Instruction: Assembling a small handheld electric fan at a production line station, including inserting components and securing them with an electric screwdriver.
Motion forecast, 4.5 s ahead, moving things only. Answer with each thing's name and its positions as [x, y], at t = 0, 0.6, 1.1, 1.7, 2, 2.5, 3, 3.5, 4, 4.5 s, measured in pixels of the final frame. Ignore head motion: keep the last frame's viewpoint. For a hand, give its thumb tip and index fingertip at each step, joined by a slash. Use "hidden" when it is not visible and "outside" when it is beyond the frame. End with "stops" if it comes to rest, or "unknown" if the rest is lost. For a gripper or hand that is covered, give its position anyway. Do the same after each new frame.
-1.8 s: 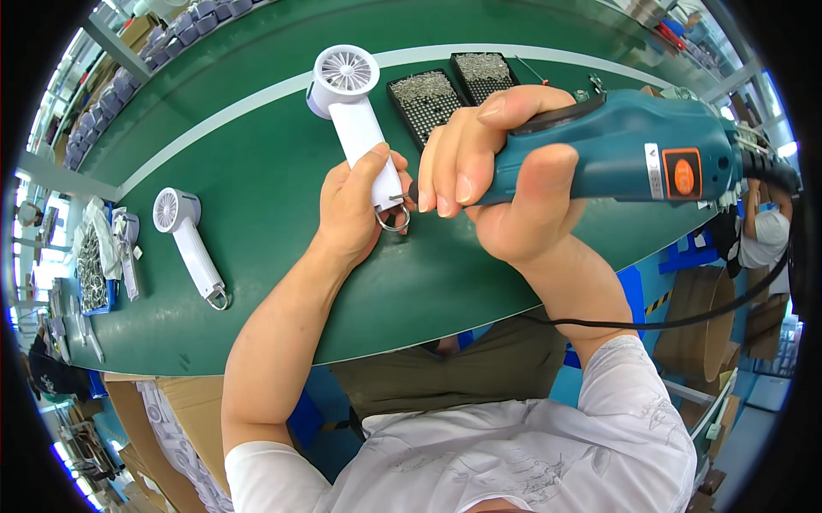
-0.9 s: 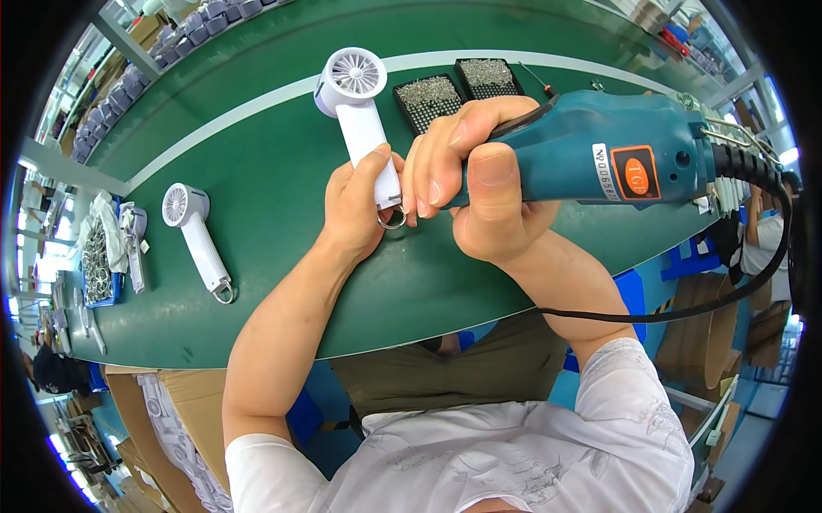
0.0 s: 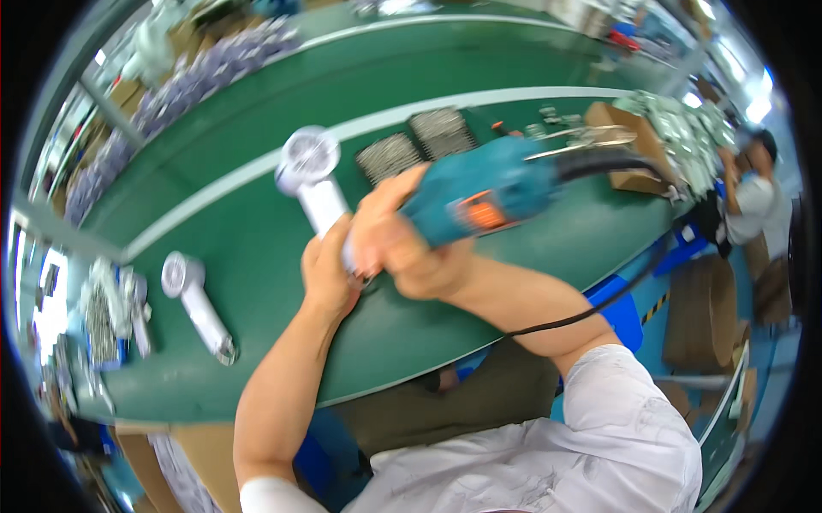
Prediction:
white and lilac handheld fan: [321, 199] [309, 190] [312, 261] [348, 317] [332, 316] [327, 322] [327, 324] [368, 320] [380, 323] [391, 317]
teal corded electric screwdriver: [456, 201] [464, 168] [410, 148] [364, 221] [345, 213] [342, 210] [326, 204] [364, 213] [381, 155] [455, 88]
left hand: [338, 216]/[359, 220] [325, 208]/[342, 221] [323, 298]/[303, 312] [363, 348]/[336, 369] [354, 332]/[324, 356] [299, 292]/[287, 222] [292, 298]/[288, 229] [335, 308]/[343, 243] [355, 313]/[359, 253] [367, 308]/[367, 249]
right hand: [371, 226]/[374, 223] [401, 190]/[391, 173] [370, 170]/[386, 172] [338, 259]/[358, 256] [320, 237]/[332, 245] [300, 245]/[306, 241] [303, 271]/[324, 271] [363, 274]/[381, 245] [384, 113]/[348, 157] [506, 48]/[408, 58]

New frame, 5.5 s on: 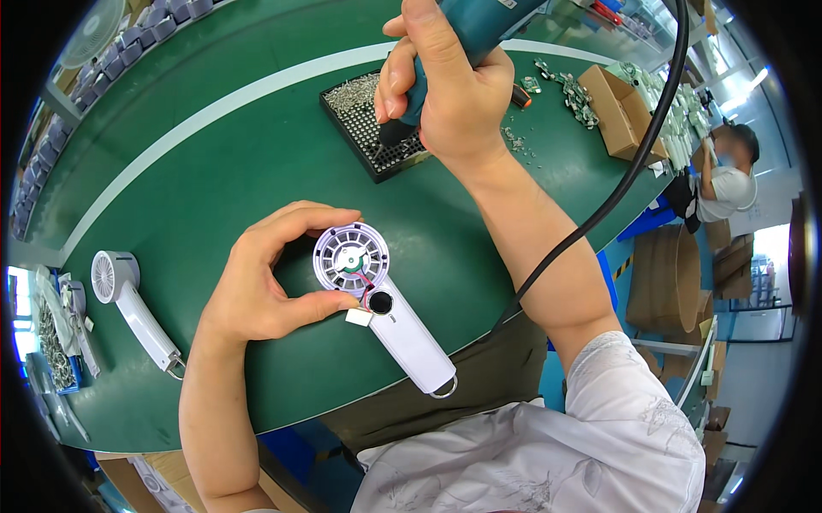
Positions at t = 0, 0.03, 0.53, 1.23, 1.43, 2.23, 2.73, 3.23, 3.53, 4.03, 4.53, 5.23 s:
white and lilac handheld fan: [385, 309] [386, 309] [386, 308] [389, 308] [387, 307] [384, 312] [378, 312] [400, 303] [398, 300] [396, 296] [375, 308] [380, 312]
teal corded electric screwdriver: [447, 51] [447, 51] [434, 44] [480, 42] [528, 68] [478, 121] [428, 111] [380, 168] [374, 170] [382, 171] [561, 44] [545, 39]
left hand: [353, 305]/[353, 218] [353, 305]/[353, 219] [352, 303]/[352, 220] [353, 305]/[353, 217] [349, 305]/[351, 217] [345, 307]/[348, 227] [346, 302]/[347, 223] [372, 289]/[364, 237] [372, 288]/[366, 236] [367, 286]/[365, 231] [348, 295]/[351, 214] [348, 310]/[348, 226]
right hand: outside/[389, 36] outside/[389, 35] [371, 16]/[369, 47] outside/[407, 10] outside [413, 60]/[384, 157] [399, 94]/[301, 143] [285, 242]/[300, 216] [279, 237]/[300, 226] [302, 235]/[298, 215] outside/[516, 17] outside/[510, 9]

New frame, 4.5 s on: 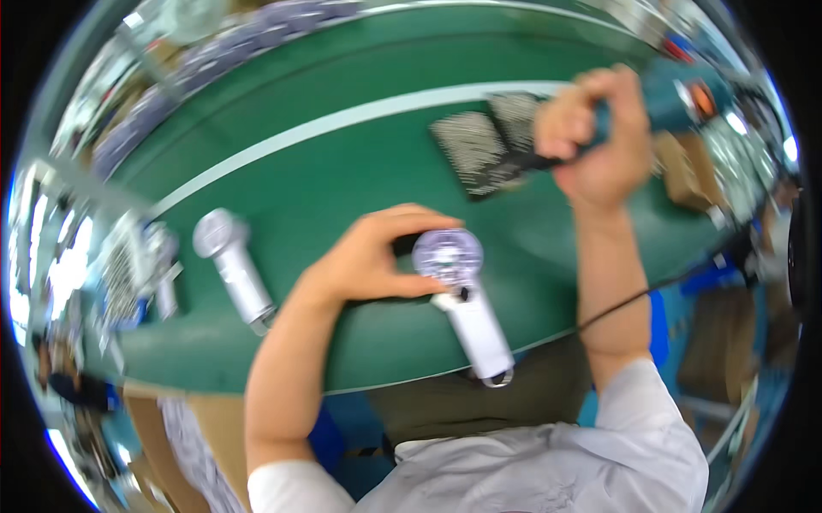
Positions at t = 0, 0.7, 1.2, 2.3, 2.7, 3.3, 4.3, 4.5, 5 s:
white and lilac handheld fan: [465, 304] [469, 306] hidden [471, 306] [475, 304] [480, 303] [489, 296] stops
teal corded electric screwdriver: [623, 115] [620, 103] [596, 100] [607, 96] [624, 138] [574, 164] [504, 135] [505, 135] [493, 133]
right hand: [629, 76]/[593, 94] [611, 60]/[594, 75] [583, 58]/[570, 79] [588, 56]/[574, 76] [682, 98]/[613, 84] [590, 136]/[502, 125] [451, 143]/[453, 150] [451, 143]/[453, 150] [442, 146]/[443, 144]

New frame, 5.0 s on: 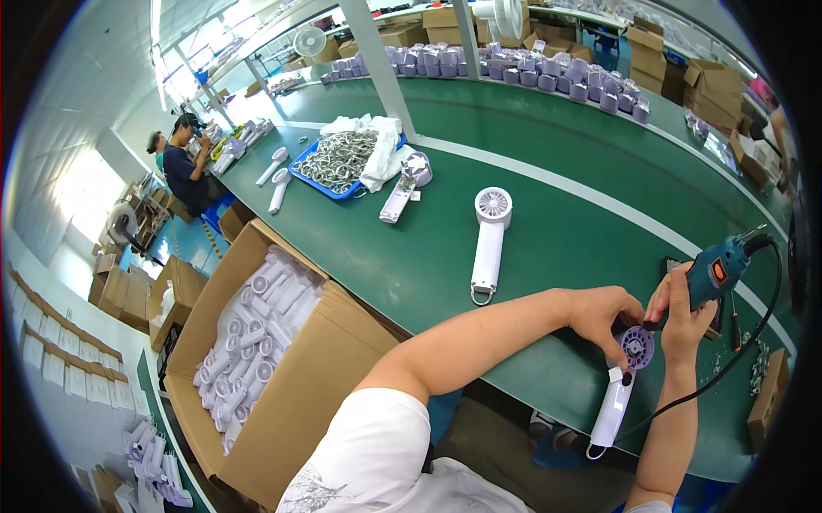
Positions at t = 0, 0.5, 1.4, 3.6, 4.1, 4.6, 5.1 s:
teal corded electric screwdriver: [701, 282] [745, 309] [745, 298] [730, 327] [726, 327] stops
left hand: [619, 368]/[632, 337] [614, 370]/[643, 336] [600, 370]/[636, 333] [608, 367]/[645, 334] stops
right hand: [674, 271]/[673, 269] [746, 297]/[725, 279] [737, 270]/[724, 279] [774, 318]/[721, 278] [768, 343]/[714, 301] [768, 350]/[713, 304] [766, 350]/[712, 304]

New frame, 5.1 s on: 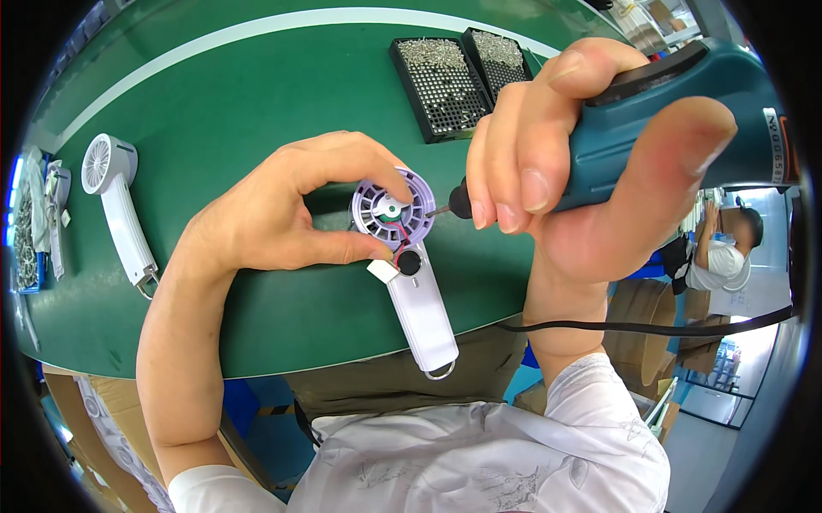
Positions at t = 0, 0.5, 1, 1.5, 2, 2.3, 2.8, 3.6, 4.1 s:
teal corded electric screwdriver: [629, 135] [642, 144] [656, 156] [657, 146] [665, 132] [666, 135] [666, 133] [617, 116] [579, 102]
left hand: [378, 253]/[414, 190] [384, 250]/[418, 217] [385, 255]/[419, 220] [390, 249]/[423, 218] [389, 248]/[423, 217] [390, 249]/[420, 217] [391, 249]/[422, 214] [392, 247]/[423, 215] [382, 257]/[415, 223]
right hand: [755, 198]/[577, 77] [715, 132]/[529, 47] [681, 146]/[520, 68] [698, 170]/[519, 68] [622, 112]/[494, 62] [670, 124]/[500, 57] [681, 123]/[511, 56] [531, 111]/[482, 122] [445, 132]/[458, 138]

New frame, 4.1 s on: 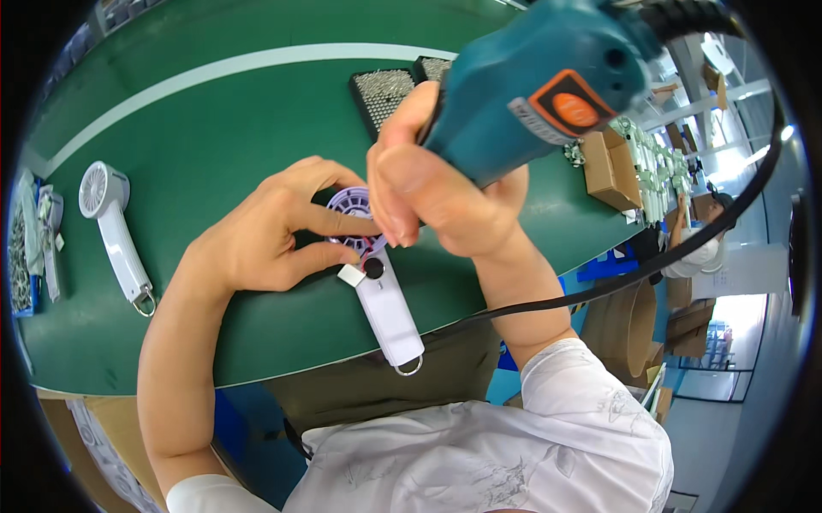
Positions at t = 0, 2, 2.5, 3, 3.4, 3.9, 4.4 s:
white and lilac handheld fan: [375, 278] [361, 252] [369, 251] [297, 130] [299, 150] [314, 168] [319, 168]
teal corded electric screwdriver: [495, 115] [565, 190] stops
left hand: [350, 266]/[376, 235] [338, 233]/[363, 142] [342, 231]/[358, 137] [208, 116]/[225, 67] [262, 163]/[236, 77] [272, 185]/[238, 69] [271, 194]/[259, 102]
right hand: [383, 155]/[394, 158] [576, 171]/[572, 143] [365, 316]/[394, 268] [325, 167]/[317, 153] [328, 190]/[311, 178] [340, 193]/[328, 199] [345, 199]/[330, 184]

